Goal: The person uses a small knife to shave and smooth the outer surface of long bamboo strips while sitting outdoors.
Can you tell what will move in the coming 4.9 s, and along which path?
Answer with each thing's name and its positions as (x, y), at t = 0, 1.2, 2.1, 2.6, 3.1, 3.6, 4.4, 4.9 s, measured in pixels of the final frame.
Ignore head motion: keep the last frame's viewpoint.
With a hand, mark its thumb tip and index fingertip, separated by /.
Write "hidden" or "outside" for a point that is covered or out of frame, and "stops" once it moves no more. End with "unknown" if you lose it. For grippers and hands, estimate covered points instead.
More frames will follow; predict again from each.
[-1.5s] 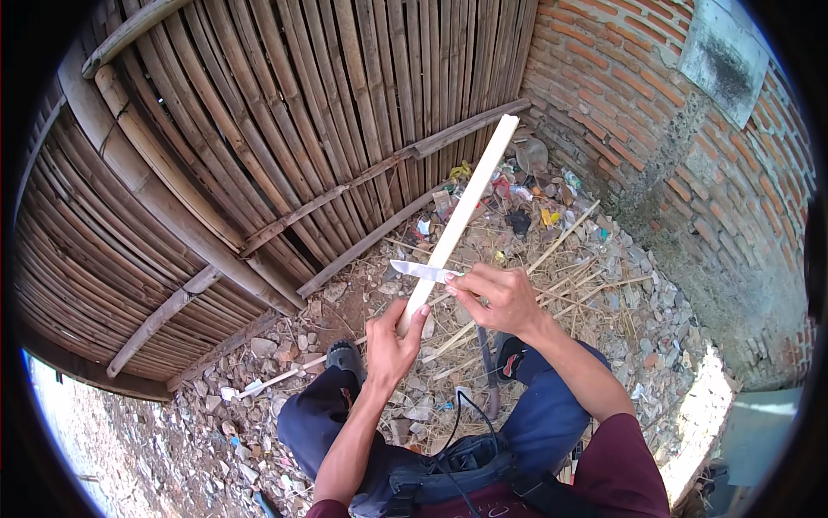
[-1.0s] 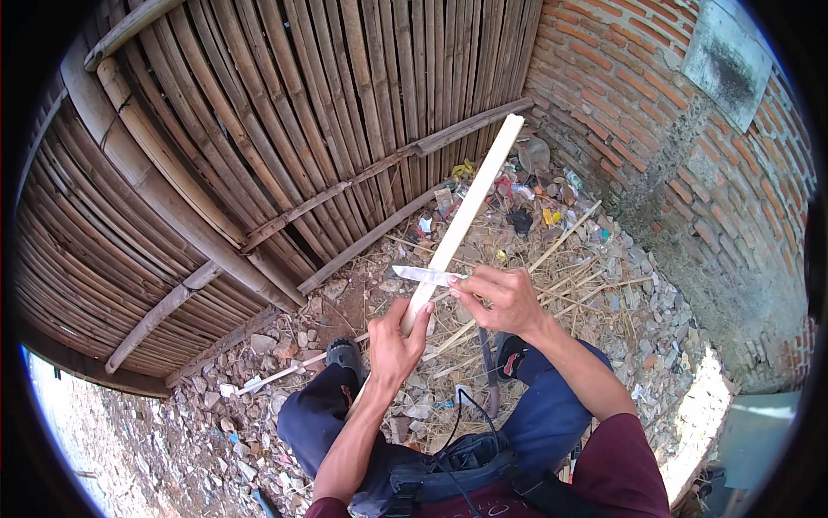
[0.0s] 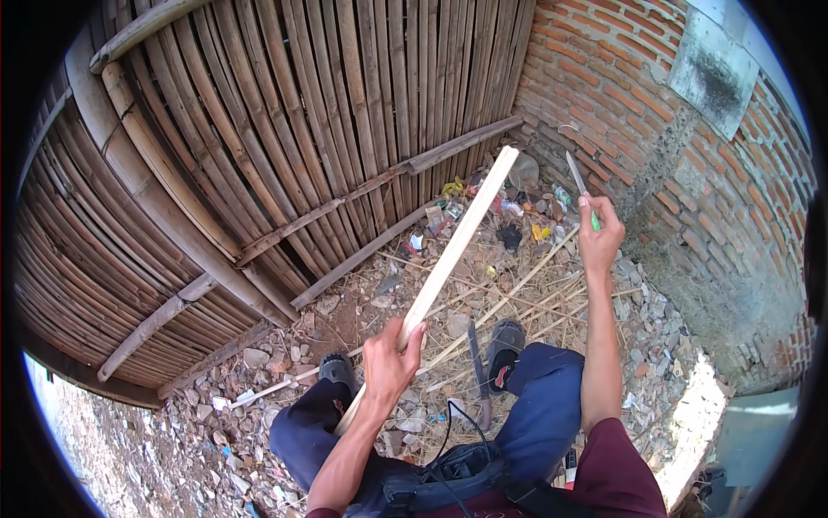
long pale bamboo strip: (432, 285) (432, 275) (439, 281) (432, 279) (433, 281) (449, 293) (425, 283) (413, 275)
small knife with green handle: (583, 192) (455, 279) (453, 283) (497, 248) (449, 283) (526, 198) (497, 160) (526, 183)
left hand: (420, 326)/(407, 334) (416, 318)/(415, 335) (415, 319)/(414, 353) (415, 320)/(412, 347) (419, 322)/(415, 334) (430, 330)/(426, 342) (413, 326)/(410, 337) (400, 310)/(407, 328)
right hand: (580, 203)/(580, 205) (472, 286)/(472, 282) (463, 294)/(465, 290) (503, 263)/(504, 259) (463, 295)/(461, 289) (529, 211)/(531, 211) (515, 162)/(519, 161) (536, 184)/(531, 187)

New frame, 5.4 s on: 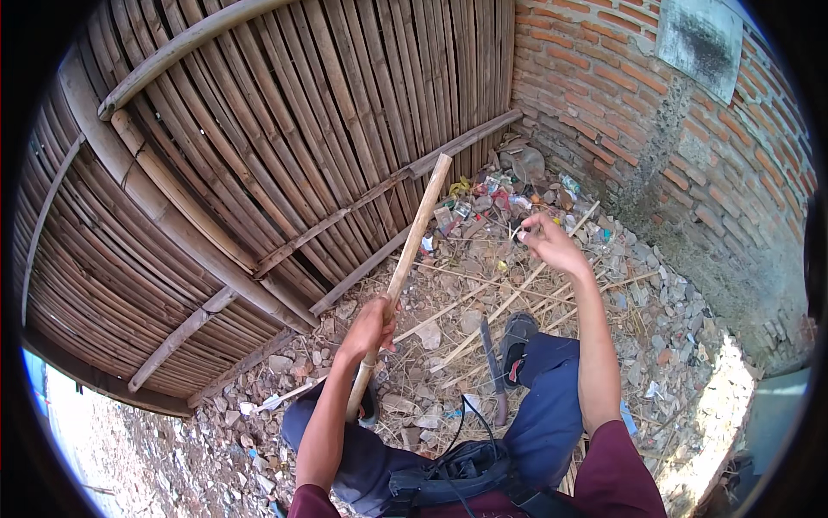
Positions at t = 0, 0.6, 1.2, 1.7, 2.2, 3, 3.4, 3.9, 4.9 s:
long pale bamboo strip: (397, 281) (409, 275) (394, 282) (413, 287) (408, 281) (423, 304) (413, 296) (410, 293) (426, 314)
small knife with green handle: (520, 231) (502, 217) (418, 273) (403, 294) (404, 288) (500, 182) (491, 209) (407, 300) (547, 173)
left hand: (383, 296)/(393, 315) (389, 300)/(398, 324) (403, 319)/(395, 335) (407, 338)/(399, 343) (399, 318)/(395, 335) (410, 335)/(403, 346) (403, 337)/(397, 351) (402, 339)/(396, 349) (412, 346)/(405, 359)
right hand: (523, 231)/(528, 218) (494, 225)/(499, 214) (428, 286)/(430, 273) (415, 305)/(415, 298) (418, 300)/(415, 292) (513, 195)/(515, 194) (500, 218)/(498, 220) (419, 312)/(418, 304) (543, 186)/(545, 187)

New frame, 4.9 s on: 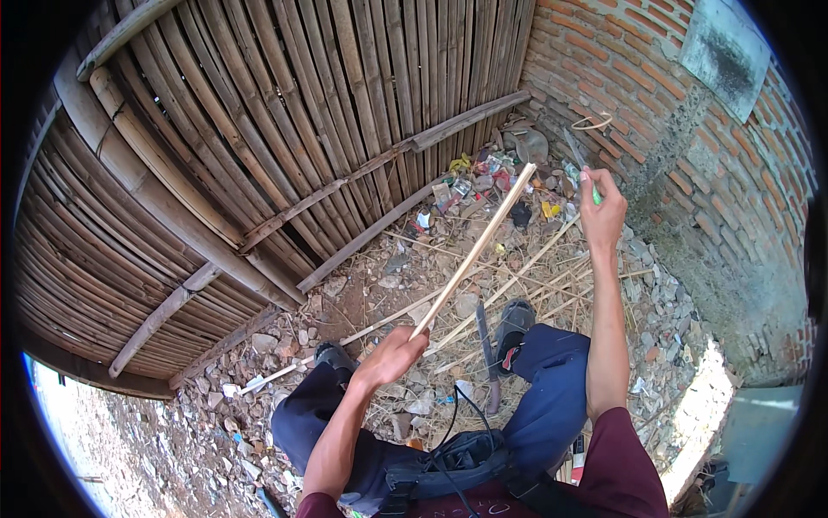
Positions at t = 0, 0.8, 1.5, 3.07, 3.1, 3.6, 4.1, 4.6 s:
long pale bamboo strip: (439, 303) (434, 270) (433, 277) (432, 273) (432, 272) (434, 268) (437, 285) (429, 278)
small knife with green handle: (582, 166) (438, 280) (436, 289) (436, 289) (437, 287) (441, 282) (543, 171) (539, 199)
left hand: (423, 339)/(413, 352) (425, 310)/(421, 317) (424, 307)/(419, 318) (418, 310)/(408, 306) (419, 310)/(408, 306) (421, 305)/(411, 307) (424, 318)/(413, 321) (421, 302)/(412, 330)
right hand: (577, 179)/(578, 180) (450, 294)/(448, 288) (450, 300)/(449, 295) (450, 300)/(446, 293) (450, 299)/(446, 293) (454, 293)/(450, 285) (555, 186)/(553, 187) (546, 208)/(545, 212)

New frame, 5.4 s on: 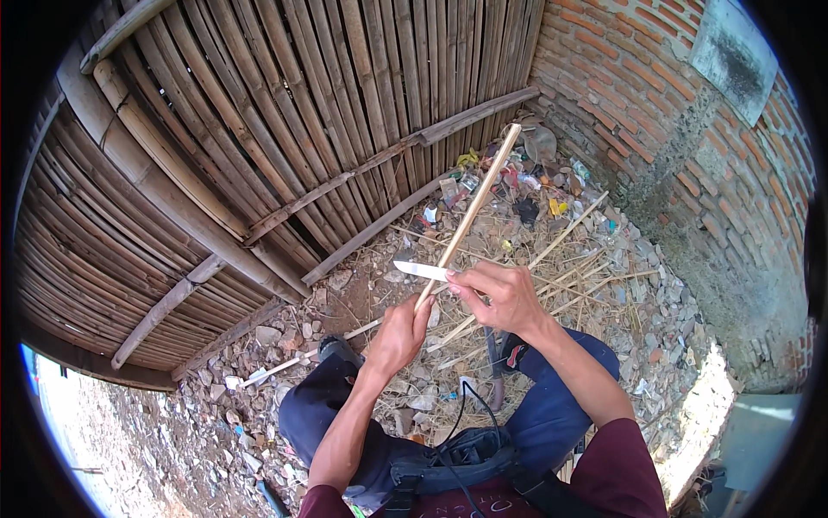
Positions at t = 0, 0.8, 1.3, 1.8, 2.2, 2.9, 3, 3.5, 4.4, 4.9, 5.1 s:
long pale bamboo strip: (441, 265) (445, 290) (438, 273) (460, 266) (533, 188) (478, 290) (463, 301) (455, 298) (434, 305) (439, 336) (442, 346)
small knife with green handle: (445, 275) (564, 163) (557, 203) (503, 232) (587, 213) (609, 213) (575, 218) (486, 246) (452, 252) (502, 203) (520, 198)
left hand: (430, 301)/(425, 306) (436, 314)/(425, 327) (429, 302)/(417, 334) (459, 288)/(447, 296) (541, 213)/(524, 215) (520, 255)/(489, 264) (502, 272)/(479, 281) (469, 285)/(458, 284) (444, 291)/(435, 296) (445, 325)/(437, 323) (448, 341)/(439, 339)
right hand: (456, 288)/(454, 279) (576, 181)/(575, 181) (554, 211)/(561, 189) (519, 241)/(510, 232) (586, 218)/(578, 217) (600, 214)/(587, 215) (574, 220)/(563, 222) (505, 251)/(497, 244) (465, 258)/(464, 257) (506, 218)/(508, 216) (519, 214)/(523, 214)

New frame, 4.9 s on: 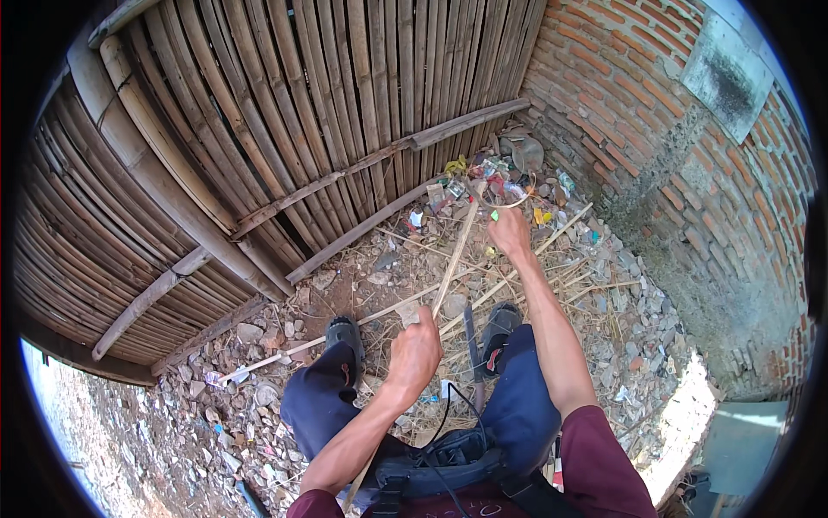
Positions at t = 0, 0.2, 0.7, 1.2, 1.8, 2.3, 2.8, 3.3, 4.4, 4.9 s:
long pale bamboo strip: (424, 335) (427, 346) (417, 306) (430, 294) (419, 303) (421, 308) (436, 341) (411, 317) (419, 310) (432, 328)
small knife with green handle: (488, 208) (505, 205) (507, 203) (461, 252) (465, 231) (489, 207) (524, 196) (512, 220) (445, 280) (509, 204)
left hand: (430, 325)/(422, 322) (433, 341)/(424, 339) (434, 295)/(430, 311) (444, 277)/(441, 291) (434, 287)/(424, 291) (437, 294)/(424, 297) (447, 325)/(436, 324) (423, 299)/(413, 305) (434, 302)/(416, 300) (448, 319)/(433, 316)
right hand: (492, 223)/(493, 222) (504, 221)/(507, 221) (501, 214)/(498, 221) (473, 259)/(468, 255) (477, 242)/(470, 237) (497, 222)/(494, 217) (523, 210)/(521, 207) (510, 229)/(508, 235) (456, 284)/(446, 280) (513, 220)/(509, 221)

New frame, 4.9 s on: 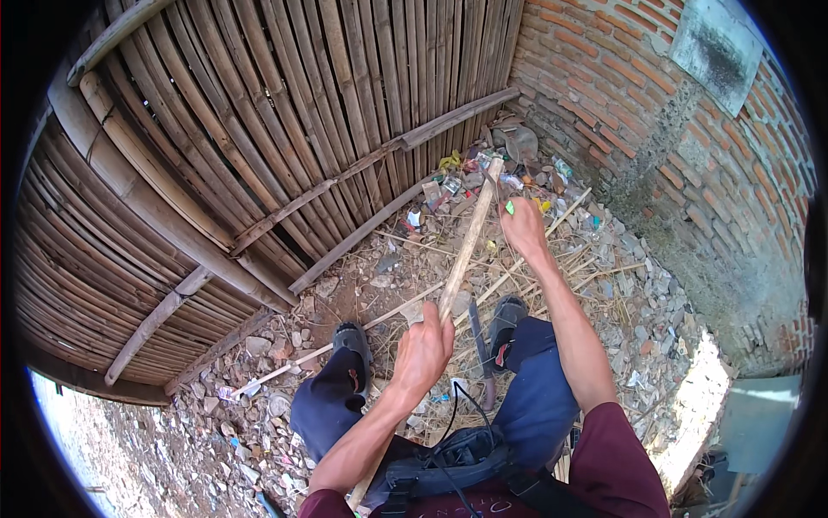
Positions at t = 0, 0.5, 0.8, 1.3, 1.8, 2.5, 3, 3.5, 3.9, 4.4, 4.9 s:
long pale bamboo strip: (433, 332) (445, 347) (429, 338) (424, 320) (429, 338) (426, 323) (423, 319) (429, 331) (431, 322) (426, 319) (418, 326)
small knife with green handle: (505, 198) (537, 182) (538, 196) (448, 274) (495, 214) (452, 284) (449, 277) (500, 233) (453, 285) (453, 275) (483, 251)
left hand: (449, 321)/(434, 319) (460, 338)/(445, 334) (446, 319)/(437, 327) (439, 303)/(435, 313) (444, 316)/(434, 323) (440, 306)/(433, 310) (434, 307)/(427, 316) (443, 307)/(434, 321) (444, 303)/(442, 326) (436, 302)/(438, 323) (434, 304)/(430, 326)
right hand: (510, 214)/(506, 215) (535, 198)/(533, 196) (532, 202)/(535, 209) (465, 276)/(459, 275) (503, 232)/(500, 232) (468, 289)/(452, 283) (468, 275)/(461, 271) (505, 244)/(497, 238) (465, 290)/(463, 287) (469, 277)/(462, 271) (498, 257)/(487, 249)

